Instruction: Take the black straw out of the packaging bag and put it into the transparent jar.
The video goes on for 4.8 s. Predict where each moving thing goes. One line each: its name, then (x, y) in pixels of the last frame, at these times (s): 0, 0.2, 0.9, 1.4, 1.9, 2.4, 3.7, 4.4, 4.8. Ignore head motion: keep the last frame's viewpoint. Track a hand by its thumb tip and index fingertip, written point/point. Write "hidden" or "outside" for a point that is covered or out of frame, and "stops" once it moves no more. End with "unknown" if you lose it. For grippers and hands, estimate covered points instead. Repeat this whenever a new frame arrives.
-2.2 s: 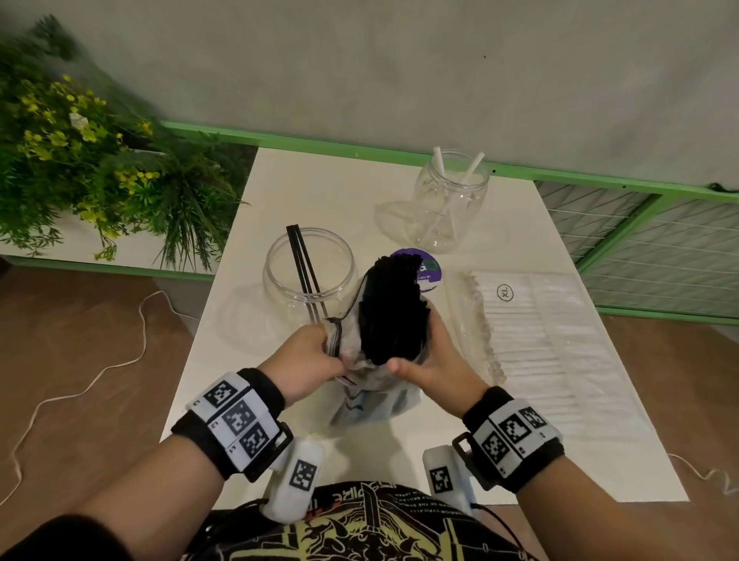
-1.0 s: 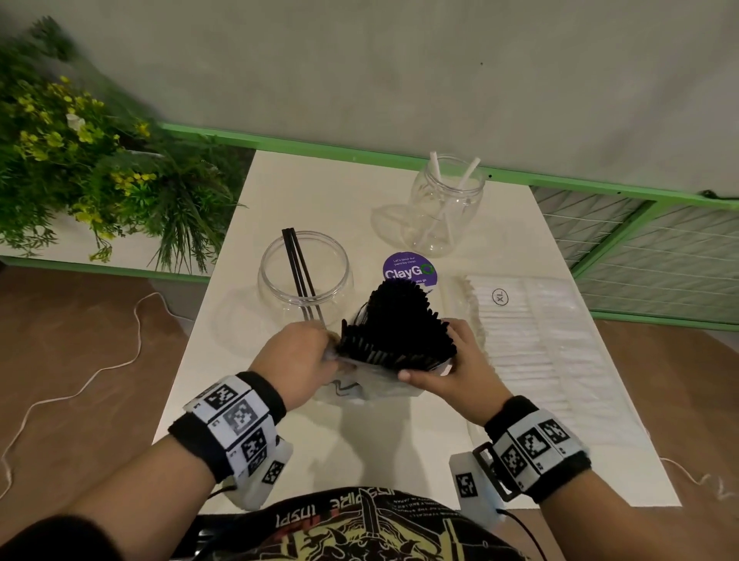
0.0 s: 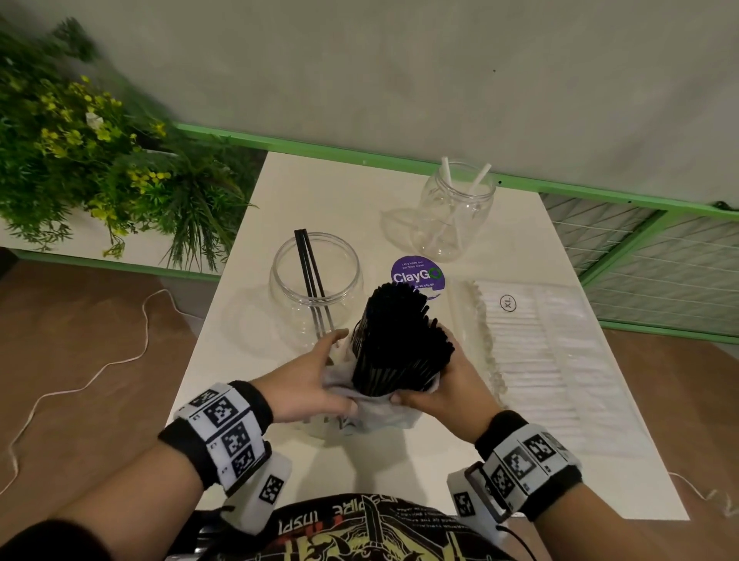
plastic bag of black straws: (387, 370) (377, 380) (241, 384) (245, 373) (251, 362) (261, 357) stops
bunch of black straws: hidden hidden hidden hidden (314, 298) (317, 261) (335, 217) (327, 262) (313, 265)
left hand: (361, 406)/(354, 331) (361, 421)/(362, 348) (240, 405)/(219, 362) (243, 387)/(223, 343) (242, 369)/(223, 332) (243, 365)/(228, 334) (234, 362)/(224, 335) stops
right hand: (389, 398)/(412, 324) (370, 418)/(384, 329) (251, 396)/(262, 351) (256, 364)/(283, 335) (254, 308)/(291, 304) (269, 252)/(282, 249) (311, 170)/(320, 170) (313, 242)/(313, 187) (321, 238)/(292, 222)

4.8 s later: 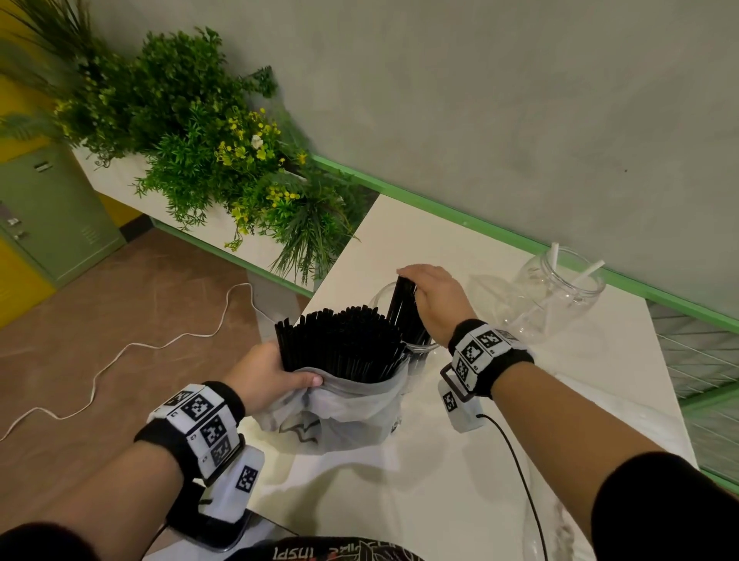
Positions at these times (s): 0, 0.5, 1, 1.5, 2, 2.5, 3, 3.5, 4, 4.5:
plastic bag of black straws: (338, 379) (337, 380) (337, 379) (336, 383) (335, 383) (334, 382) (337, 387) (344, 397) stops
bunch of black straws: (406, 312) (399, 316) (420, 309) (422, 319) (424, 319) (426, 319) stops
left hand: (319, 382)/(315, 352) (318, 381)/(310, 355) (319, 380)/(311, 353) (319, 384)/(312, 355) (318, 384)/(312, 356) (317, 383)/(312, 358) (318, 386)/(318, 378) (333, 413)/(329, 382) (352, 418)/(344, 368) (347, 418)/(336, 365)
right hand: (424, 291)/(401, 270) (394, 284)/(390, 283) (434, 265)/(424, 262) (428, 275)/(421, 276) (425, 279)/(425, 280) (431, 276)/(432, 264) (359, 402)/(382, 337) (369, 416)/(382, 374) (360, 418)/(395, 340) (358, 394)/(368, 363)

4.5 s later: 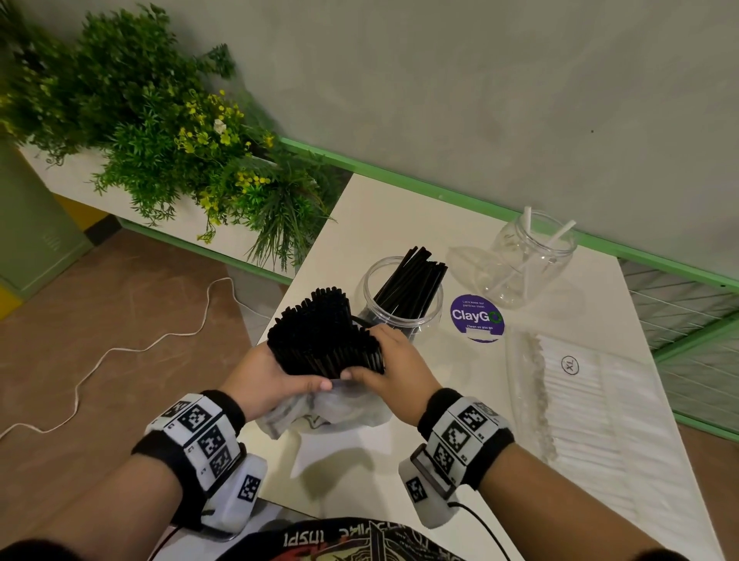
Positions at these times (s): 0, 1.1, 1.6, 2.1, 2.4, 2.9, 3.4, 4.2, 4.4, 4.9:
bunch of black straws: hidden (396, 299) (453, 240) (423, 263) (407, 288) hidden hidden hidden hidden hidden
left hand: (331, 389)/(318, 341) (327, 376)/(314, 344) (329, 373)/(318, 341) (328, 373)/(316, 338) (325, 372)/(313, 339) (325, 372)/(314, 338) (325, 371)/(313, 342) (323, 372)/(311, 343) (322, 373)/(310, 340) (325, 377)/(316, 349)
right hand: (342, 368)/(350, 337) (397, 266)/(394, 224) (470, 178)/(491, 117) (452, 215)/(466, 180) (404, 276)/(409, 260) (442, 243)/(435, 231) (382, 271)/(377, 271) (405, 250)/(402, 248) (400, 257)/(401, 243) (343, 371)/(358, 315)

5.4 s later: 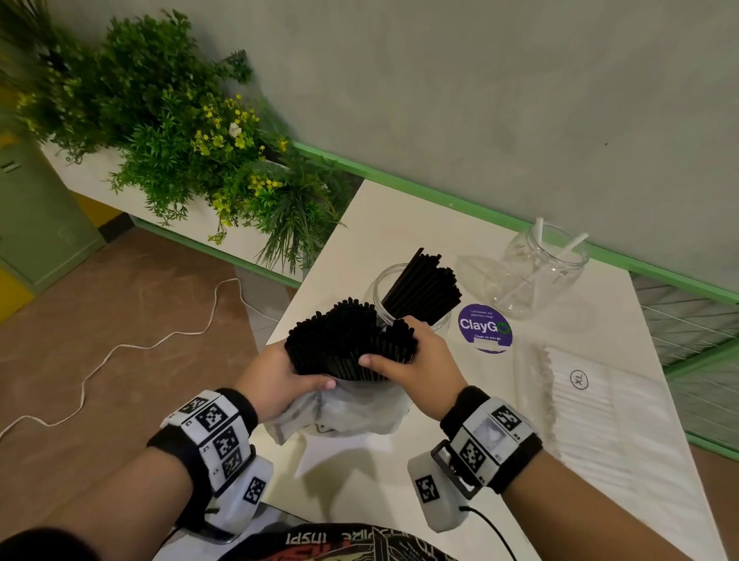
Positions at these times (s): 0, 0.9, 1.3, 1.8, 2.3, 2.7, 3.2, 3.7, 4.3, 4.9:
bunch of black straws: hidden (407, 323) (415, 307) (415, 304) (425, 290) (477, 260) (486, 218) (414, 287) (404, 293) hidden
right hand: (359, 357)/(381, 347) (377, 318)/(404, 290) (415, 268)/(417, 226) (419, 264)/(410, 224) (435, 239)/(434, 194) (522, 190)/(554, 141) (546, 145)/(591, 86) (421, 258)/(421, 233) (400, 281)/(394, 255) (412, 303)/(413, 265)

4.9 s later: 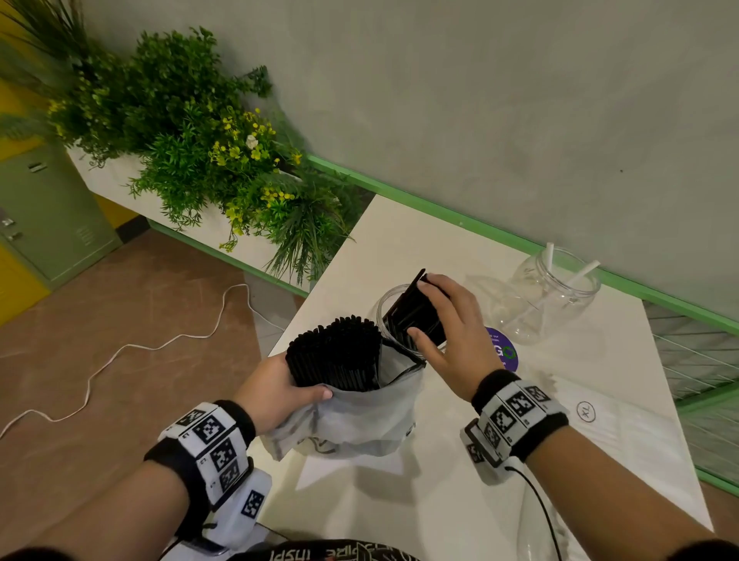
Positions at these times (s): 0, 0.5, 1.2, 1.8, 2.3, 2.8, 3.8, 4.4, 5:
left hand: (330, 391)/(322, 364) (331, 391)/(322, 363) (331, 390)/(323, 357) (330, 389)/(321, 359) (329, 389)/(322, 363) (329, 387)/(321, 362) (329, 384)/(320, 360) (338, 390)/(341, 368) (338, 389)/(328, 351)
right hand: (415, 327)/(418, 289) (398, 329)/(386, 323) (440, 333)/(440, 302) (427, 353)/(422, 326) (413, 266)/(414, 230) (395, 294)/(396, 274) (411, 265)/(418, 246) (355, 398)/(376, 345) (354, 381)/(371, 354)

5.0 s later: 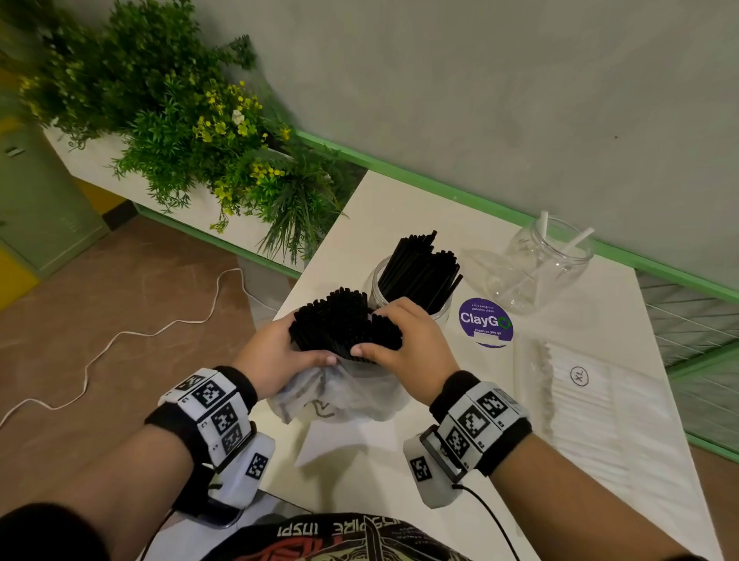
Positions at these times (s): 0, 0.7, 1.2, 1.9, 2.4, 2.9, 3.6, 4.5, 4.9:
plastic bag of black straws: (341, 360) (343, 358) (351, 359) (353, 351) (341, 346) stops
bunch of black straws: hidden (398, 320) (405, 296) (433, 239) (473, 204) (464, 223) (428, 264) hidden hidden
left hand: (336, 357)/(325, 321) (336, 350)/(327, 320) (338, 350)/(327, 321) (335, 342)/(325, 314) (328, 334)/(315, 303) (321, 337)/(313, 309) stops
right hand: (351, 348)/(368, 323) (372, 312)/(382, 304) (403, 264)/(386, 233) (447, 163)/(446, 118) (539, 88)/(562, 40) (544, 145)/(562, 107) (456, 215)/(444, 202) (428, 275)/(421, 256) (442, 265)/(442, 269)

